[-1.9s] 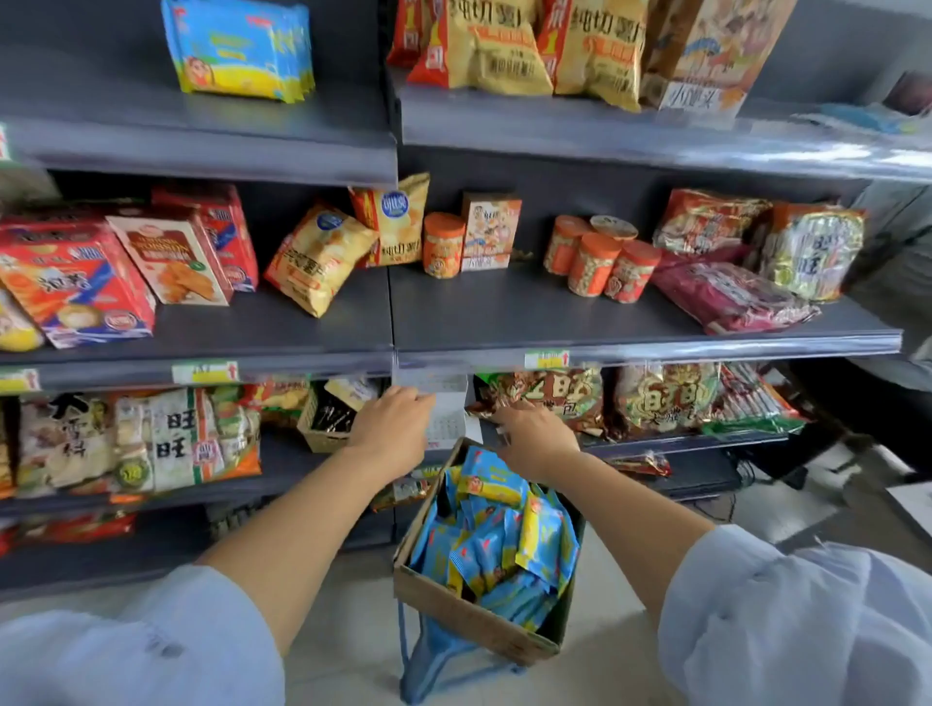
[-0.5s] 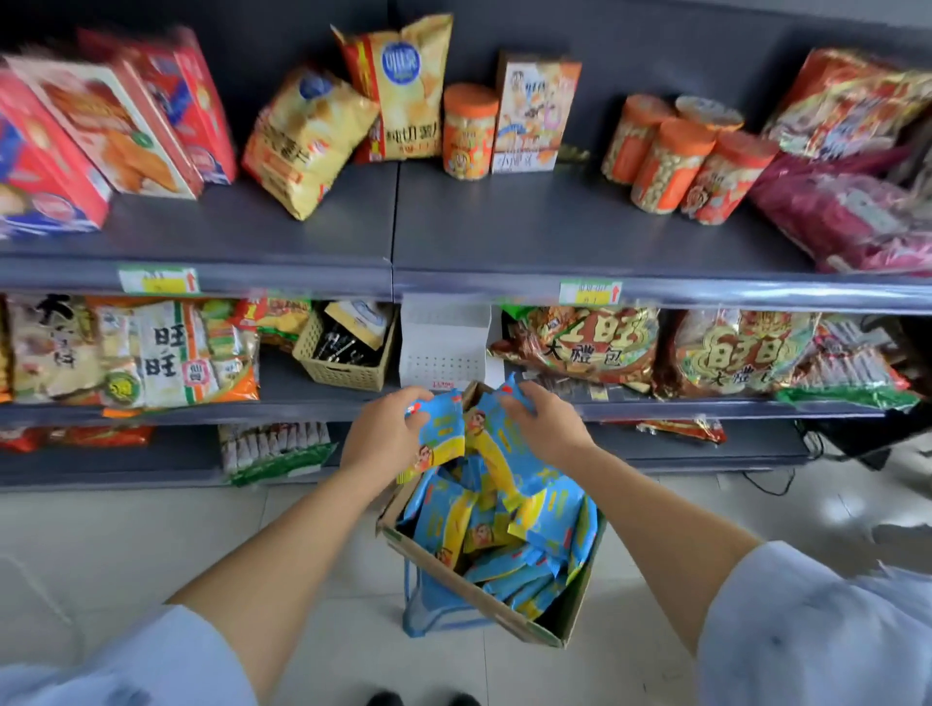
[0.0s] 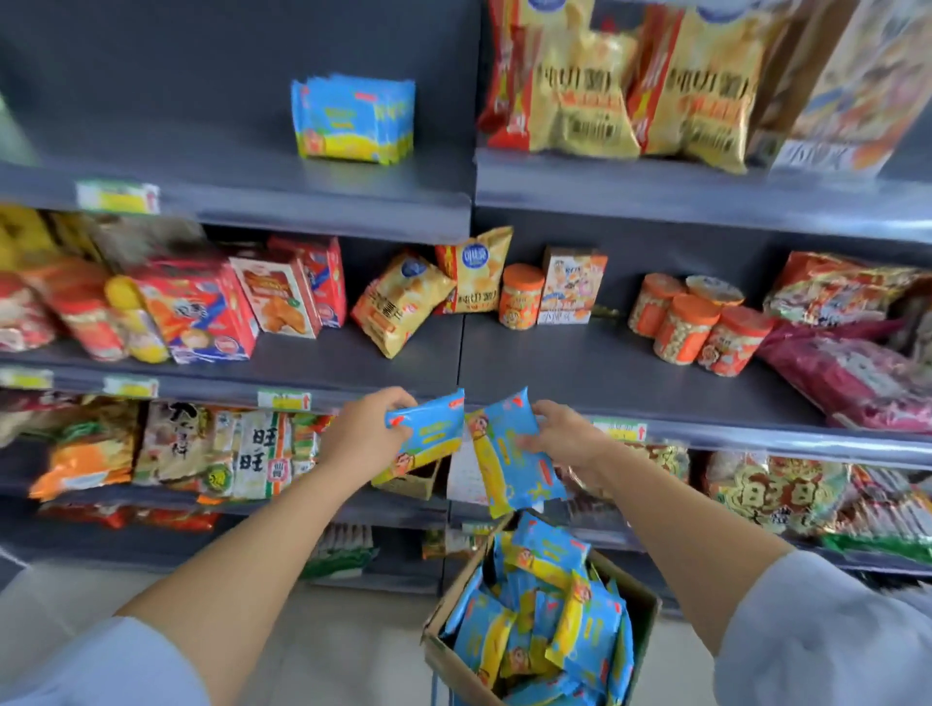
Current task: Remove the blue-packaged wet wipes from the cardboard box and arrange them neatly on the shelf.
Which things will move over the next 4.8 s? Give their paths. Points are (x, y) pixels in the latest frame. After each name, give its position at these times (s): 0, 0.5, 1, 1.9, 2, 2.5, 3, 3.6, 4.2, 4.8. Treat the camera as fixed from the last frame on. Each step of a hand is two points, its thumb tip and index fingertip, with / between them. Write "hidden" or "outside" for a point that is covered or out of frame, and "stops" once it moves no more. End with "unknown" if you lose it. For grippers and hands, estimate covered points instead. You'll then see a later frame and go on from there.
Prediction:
blue wet wipes pack: (422, 435) (264, 297) (184, 174) (296, 129) (302, 129) (324, 137) (340, 133) stops
blue wet wipes pack: (513, 453) (391, 319) (314, 152) (359, 130) (364, 131) (368, 129) (380, 132) (385, 135) hidden hidden
left hand: (406, 424)/(416, 409) (224, 270)/(246, 254) (139, 135)/(154, 113) (276, 101)/(282, 78) (280, 102)/(289, 81) (296, 131)/(306, 88) (308, 123)/(320, 82) (305, 128)/(323, 80) (281, 147)/(293, 96) (280, 300)/(302, 248)
right hand: (519, 446)/(517, 433) (383, 291)/(395, 290) (316, 142)/(338, 117) (362, 111)/(369, 95) (368, 112)/(373, 95) (376, 117)/(377, 100) (390, 111)/(377, 98) (394, 119)/(383, 90) (389, 136)/(394, 107) (419, 310)/(424, 282)

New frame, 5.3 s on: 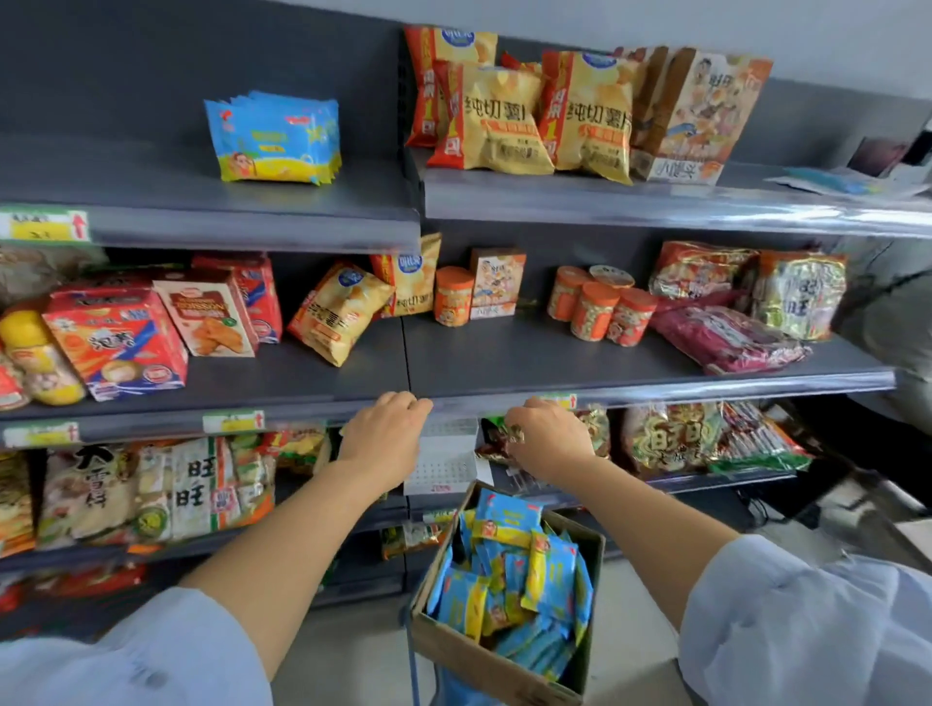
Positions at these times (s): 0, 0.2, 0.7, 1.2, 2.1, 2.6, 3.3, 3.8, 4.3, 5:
blue wet wipes pack: (505, 520) (505, 520) (505, 520) (514, 519) (469, 468) (374, 401) (165, 237) (176, 148) (218, 137) (249, 158)
blue wet wipes pack: (550, 574) (550, 574) (550, 574) (525, 557) (520, 525) (447, 431) (298, 227) (280, 132) (288, 135) (302, 148)
left hand: (413, 434)/(427, 395) (453, 470)/(463, 439) (500, 527)/(502, 497) (491, 520)/(493, 488) (451, 454)/(455, 443) (335, 382)/(348, 373) (99, 195)/(117, 178) (118, 104)/(131, 92) (171, 98)/(181, 82) (211, 136)/(212, 104)
right hand: (516, 437)/(509, 421) (541, 478)/(538, 464) (546, 554)/(571, 559) (522, 562)/(541, 525) (527, 513)/(519, 500) (459, 411)/(449, 399) (327, 201)/(320, 186) (301, 103)/(299, 87) (299, 116)/(296, 107) (315, 133)/(301, 110)

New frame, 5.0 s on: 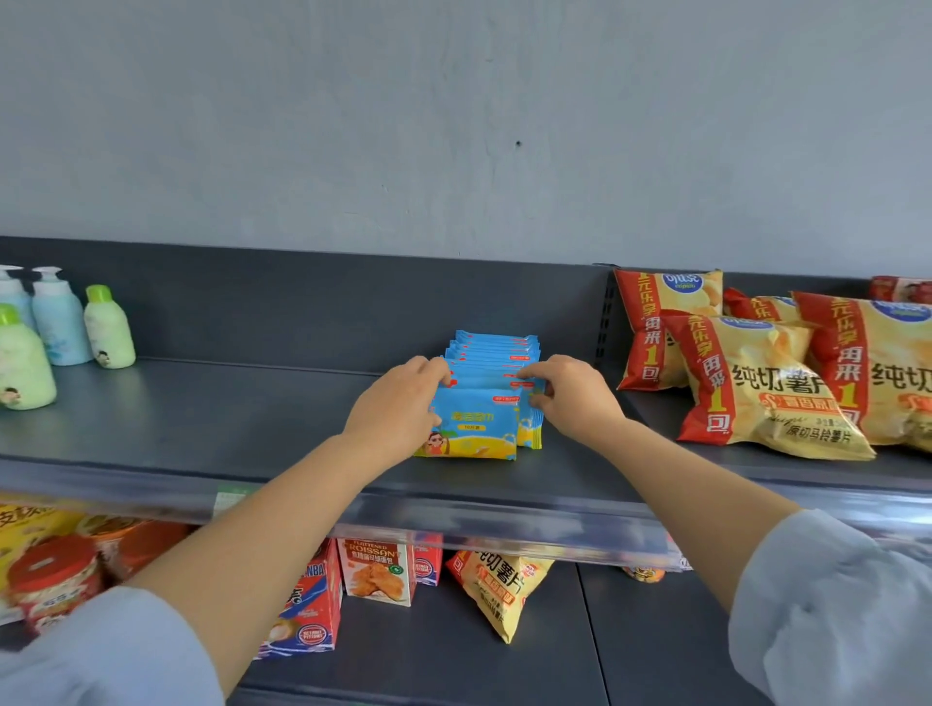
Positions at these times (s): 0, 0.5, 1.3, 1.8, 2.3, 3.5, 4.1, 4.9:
blue wet wipes pack: (469, 424) (485, 422) (488, 418) (488, 412) stops
left hand: (440, 410)/(447, 378) (449, 410)/(464, 369) (457, 417)/(470, 363) (459, 430)/(470, 372) (469, 509)/(473, 429) outside outside outside
right hand: (535, 393)/(521, 368) (531, 392)/(524, 365) (539, 394)/(535, 371) (557, 417)/(550, 381) (584, 493)/(584, 437) outside outside outside

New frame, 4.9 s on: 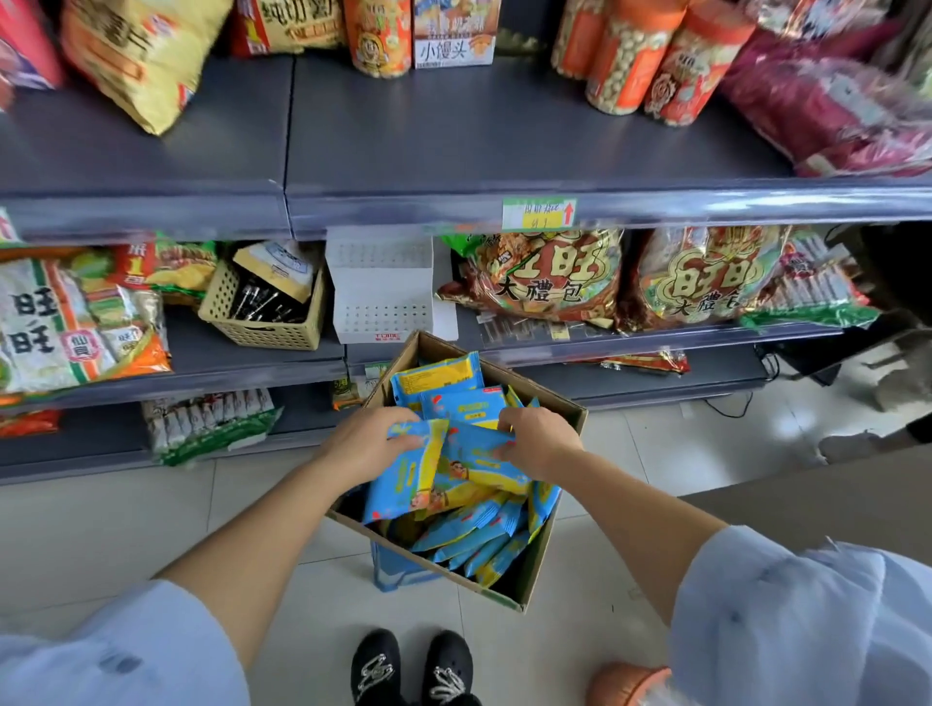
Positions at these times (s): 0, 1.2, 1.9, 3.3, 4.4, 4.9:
blue wet wipes pack: (405, 469) (158, 325) hidden hidden outside outside
blue wet wipes pack: (485, 456) (342, 258) hidden outside outside outside
left hand: (423, 438)/(421, 424) (202, 335)/(167, 168) unknown
right hand: (494, 447)/(503, 431) (385, 236)/(373, 213) unknown

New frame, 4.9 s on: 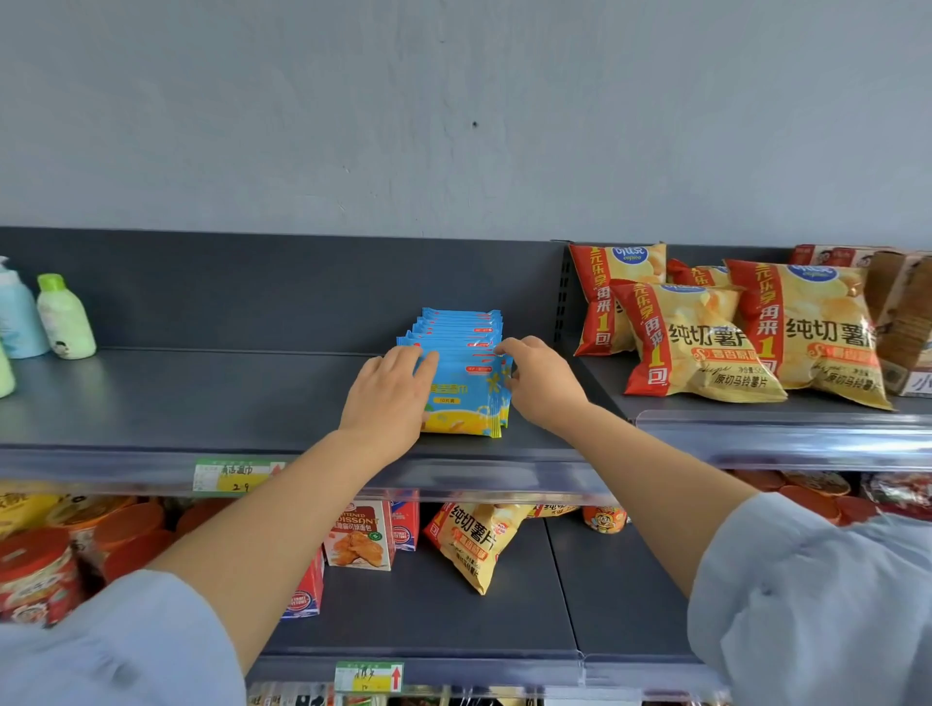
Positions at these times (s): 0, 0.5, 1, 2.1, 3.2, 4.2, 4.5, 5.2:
blue wet wipes pack: (453, 396) (451, 375) stops
blue wet wipes pack: outside outside outside outside outside outside outside (283, 552)
left hand: (430, 406)/(432, 343) (430, 430)/(438, 356) (435, 557)/(447, 467) outside outside outside outside (46, 593)/(83, 564)
right hand: (513, 382)/(498, 344) (530, 411)/(515, 355) (587, 550)/(568, 482) outside outside outside outside/(503, 701) (333, 517)/(340, 493)

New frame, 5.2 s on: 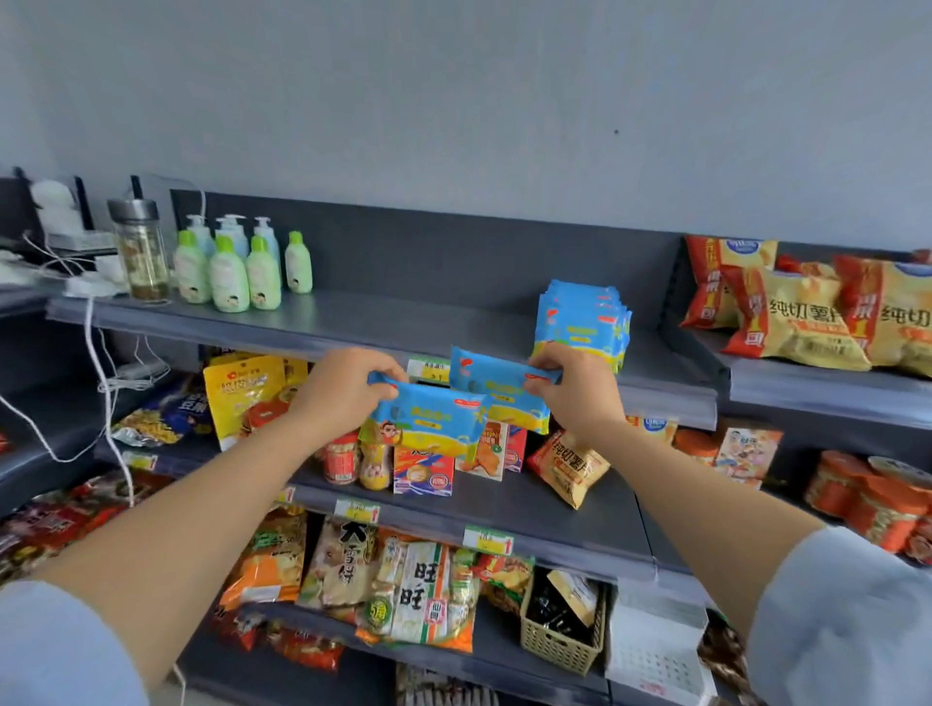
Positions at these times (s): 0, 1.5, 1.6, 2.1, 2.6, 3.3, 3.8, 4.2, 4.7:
blue wet wipes pack: (428, 418) (430, 286) (430, 287) (440, 289) (450, 296) (466, 290) (468, 291) (465, 287) (466, 280)
blue wet wipes pack: (502, 389) (461, 282) (460, 283) (464, 279) (466, 278) hidden hidden hidden hidden
left hand: (392, 383)/(403, 375) (416, 274)/(423, 270) (417, 275)/(424, 271) (429, 276)/(435, 272) (442, 294)/(445, 277) (451, 287)/(455, 270) (452, 294)/(457, 265) (442, 293)/(451, 260) (423, 303)/(427, 277)
right hand: (528, 377)/(531, 366) (477, 278)/(478, 276) (479, 280)/(479, 277) (485, 273)/(487, 273) (493, 276)/(492, 275) (485, 281)/(491, 274) (490, 288)/(494, 272) (488, 290)/(492, 270) (477, 302)/(476, 286)

